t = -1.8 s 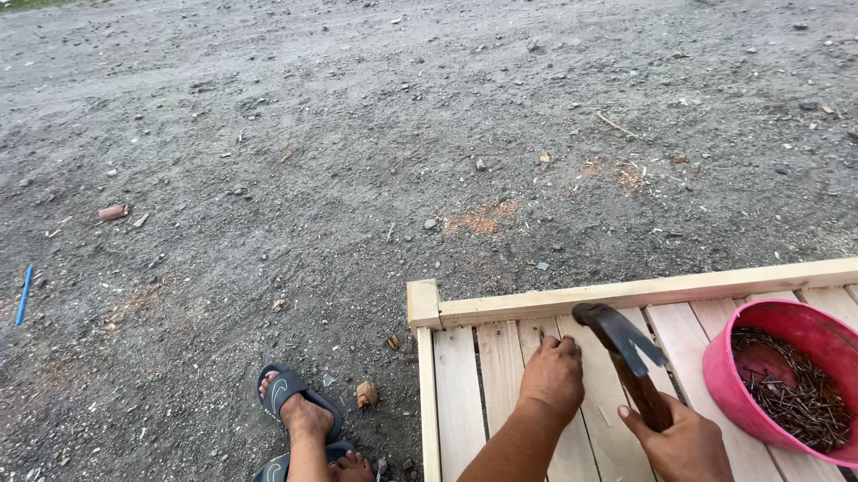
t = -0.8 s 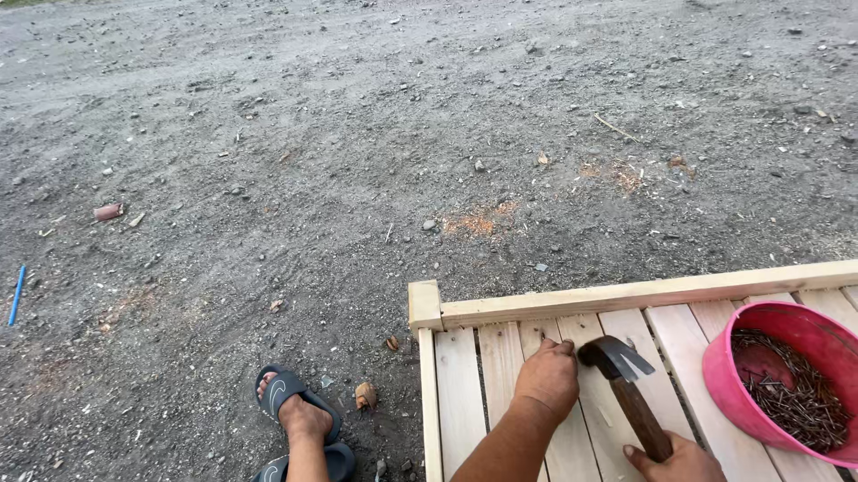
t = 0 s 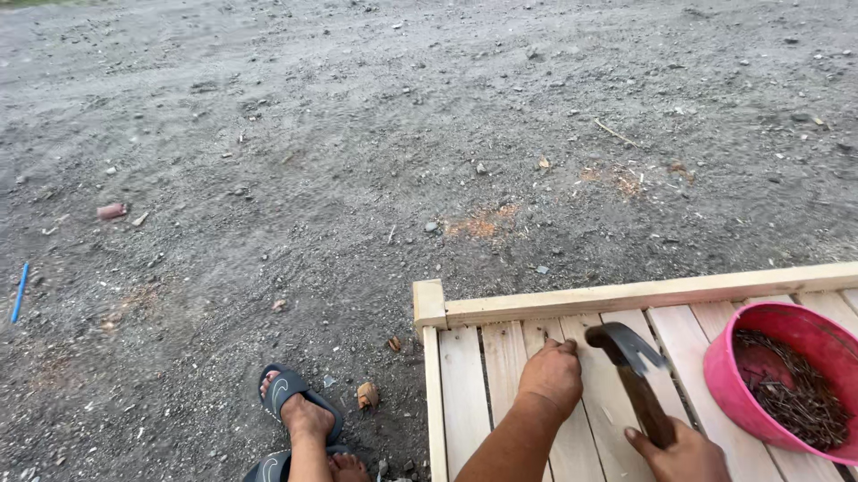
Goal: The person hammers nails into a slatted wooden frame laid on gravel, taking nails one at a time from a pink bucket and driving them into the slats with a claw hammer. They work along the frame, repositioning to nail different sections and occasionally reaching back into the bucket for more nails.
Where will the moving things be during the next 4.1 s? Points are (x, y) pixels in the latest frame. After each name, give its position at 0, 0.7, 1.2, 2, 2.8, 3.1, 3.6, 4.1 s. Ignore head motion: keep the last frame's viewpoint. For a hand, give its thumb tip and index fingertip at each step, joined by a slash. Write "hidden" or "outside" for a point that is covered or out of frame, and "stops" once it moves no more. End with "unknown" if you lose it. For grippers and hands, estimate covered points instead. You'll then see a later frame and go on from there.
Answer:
claw hammer with wooden handle: (633, 379) (643, 396) (640, 419) (640, 419) (640, 419) (640, 419) (640, 419) (645, 396)
small metal nail: hidden hidden hidden (750, 376) (660, 350) (622, 339) hidden hidden
left hand: (565, 367)/(570, 352) (553, 366)/(561, 353) (556, 369)/(559, 366) (556, 384)/(559, 364) (628, 367)/(633, 351) (619, 339)/(620, 333) (606, 350)/(610, 335) (589, 335)/(593, 333)
right hand: (625, 431)/(646, 424) (610, 444)/outside (732, 390)/(757, 370) (749, 366)/(759, 370) (700, 350)/(706, 342) (639, 340)/(643, 331) (630, 344)/(637, 331) (624, 421)/(671, 435)

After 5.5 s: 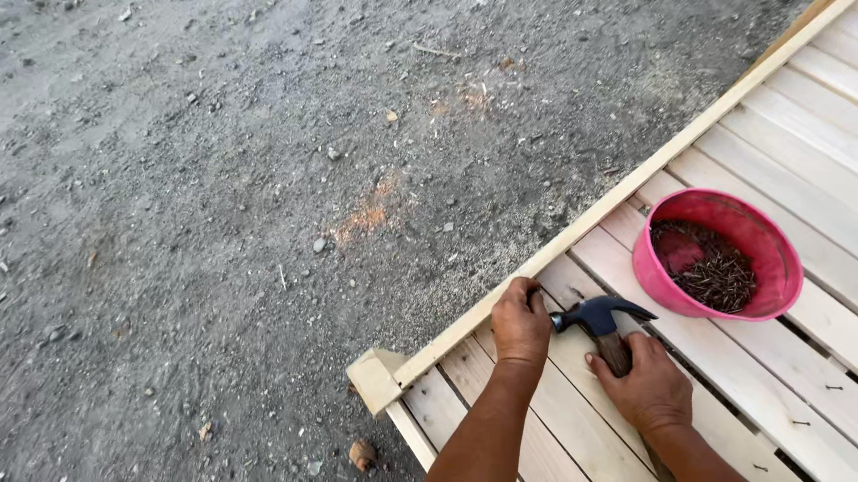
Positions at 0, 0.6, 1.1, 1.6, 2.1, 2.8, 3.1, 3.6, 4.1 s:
claw hammer with wooden handle: (607, 340) (601, 347) (590, 375) (606, 376) (609, 373) (622, 336) (601, 320) (617, 325) (627, 331)
small metal nail: hidden (516, 306) hidden hidden hidden hidden hidden (554, 273) (554, 273)
left hand: (535, 292)/(536, 285) (497, 317)/(494, 311) (523, 303)/(519, 298) (529, 297)/(525, 296) (526, 299)/(521, 295) (531, 296)/(528, 293) (530, 293)/(527, 290) (526, 312)/(524, 306) (529, 316)/(529, 310)
right hand: (590, 359)/(627, 349) (568, 370)/(600, 347) (618, 475)/(614, 458) (618, 452)/(624, 428) (623, 456)/(632, 428) (619, 410)/(635, 393) (602, 394)/(620, 367) (609, 397)/(624, 385) (607, 396)/(619, 367)

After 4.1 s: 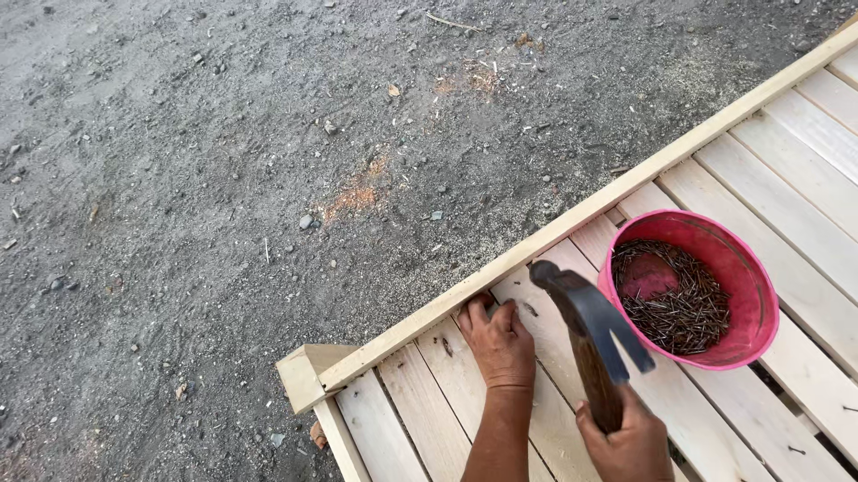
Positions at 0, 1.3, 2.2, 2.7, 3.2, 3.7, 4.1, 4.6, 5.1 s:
claw hammer with wooden handle: (590, 345) (568, 334) (583, 325) (639, 305) (614, 315) (619, 310) (614, 272) (630, 308) (629, 314)
pink bucket of nails: (689, 289) (689, 289) (676, 289) (773, 283) (783, 279) stops
left hand: (512, 312)/(513, 305) (498, 305)/(498, 298) (688, 335)/(686, 327) (750, 301)/(761, 292) (757, 307)/(754, 302) (755, 318)/(769, 307) (724, 279)/(720, 256) (518, 277)/(520, 265) (518, 263)/(518, 259)
right hand: (578, 400)/(595, 372) (575, 401)/(590, 375) (602, 417)/(616, 409) (651, 386)/(666, 390) (608, 391)/(618, 381) (593, 389)/(614, 389) (597, 379)/(609, 387) (604, 379)/(614, 389) (602, 386)/(612, 398)

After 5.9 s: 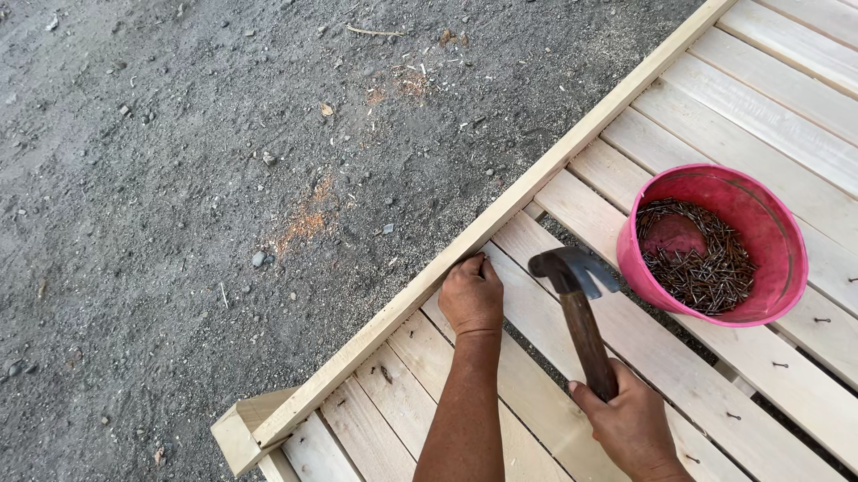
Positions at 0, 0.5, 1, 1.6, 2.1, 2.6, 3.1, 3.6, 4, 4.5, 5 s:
claw hammer with wooden handle: (575, 308) (545, 298) (529, 291) (537, 294) (538, 284) (552, 288) (545, 288) (532, 291) (553, 281) (560, 270) (563, 273)
small metal nail: (485, 257) (485, 258) (483, 264) (489, 256) (495, 253) (502, 250) (502, 250) hidden hidden hidden hidden
left hand: (486, 260)/(485, 259) (489, 260)/(486, 258) (487, 263)/(488, 265) (494, 258)/(492, 262) (499, 298)/(493, 271) (498, 295)/(494, 270) (497, 290)/(493, 269) (491, 294)/(487, 276) (485, 288)/(484, 275) (685, 289)/(691, 283) (696, 295)/(694, 291)
right hand: (569, 382)/(587, 381) (545, 366)/(570, 368) (542, 361)/(558, 355) (551, 360)/(568, 362) (549, 354)/(567, 348) (547, 357)/(560, 351) (544, 360)/(556, 353) (541, 363)/(553, 356) (555, 351)/(568, 333) (557, 343)/(565, 345) (558, 346)/(568, 354)

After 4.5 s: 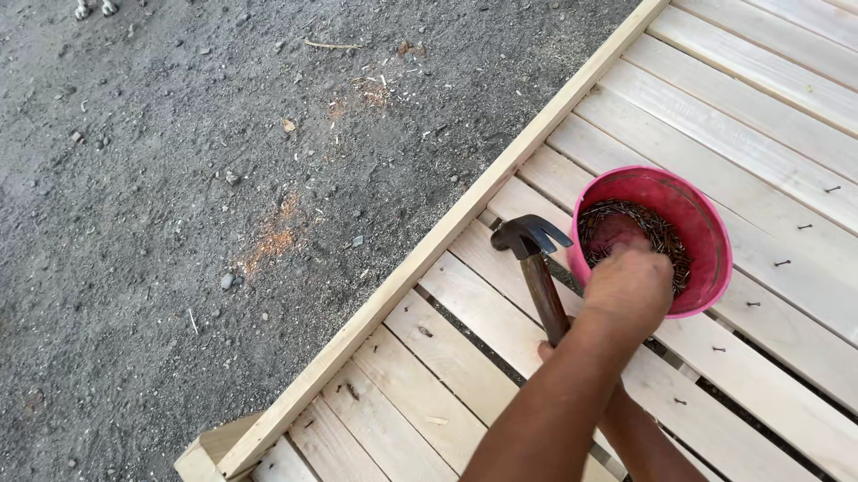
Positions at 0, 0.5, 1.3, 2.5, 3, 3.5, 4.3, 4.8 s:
claw hammer with wooden handle: (535, 270) (538, 273) (543, 269) (554, 273) (552, 273) (551, 275) (547, 276) (531, 278)
small metal nail: hidden hidden (679, 267) (475, 289) (450, 280) (468, 245) (461, 241) (462, 240)
left hand: (654, 281)/(660, 275) (666, 286)/(664, 282) (673, 257)/(683, 251) (475, 297)/(467, 297) (450, 284)/(450, 274) (467, 247)/(465, 242) stops

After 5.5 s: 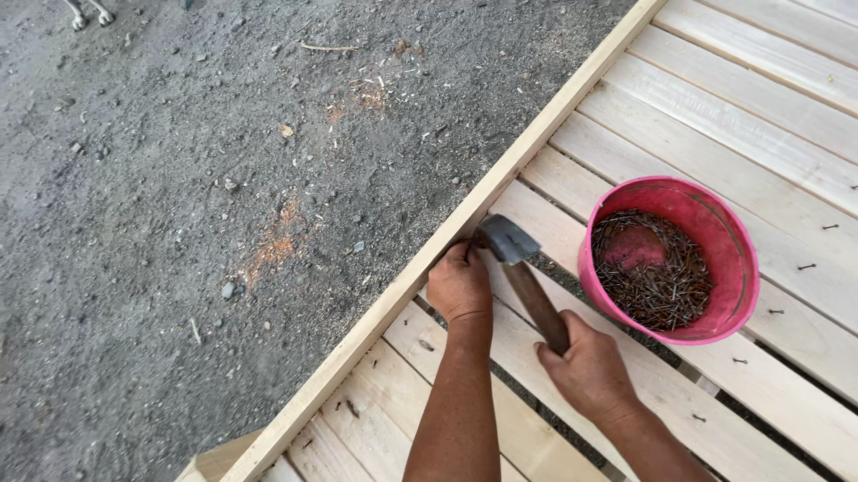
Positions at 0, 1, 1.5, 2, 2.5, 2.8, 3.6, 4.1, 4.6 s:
claw hammer with wooden handle: (520, 274) (548, 276) (527, 263) (563, 266) (542, 269) (557, 275) (534, 303) stops
left hand: (471, 245)/(472, 242) (479, 250)/(481, 235) (477, 288)/(474, 265) (483, 285)/(483, 264) (480, 286)/(482, 263) (483, 286)/(483, 266) (659, 300)/(664, 296) (651, 311)/(639, 296) (652, 316)/(642, 309)
right hand: (538, 345)/(553, 339) (544, 348)/(562, 346) (527, 337)/(542, 331) (529, 340)/(539, 337) (515, 344)/(523, 345) (517, 344)/(525, 347) (526, 368)/(532, 374) (524, 379)/(530, 384) (524, 380)/(530, 386)

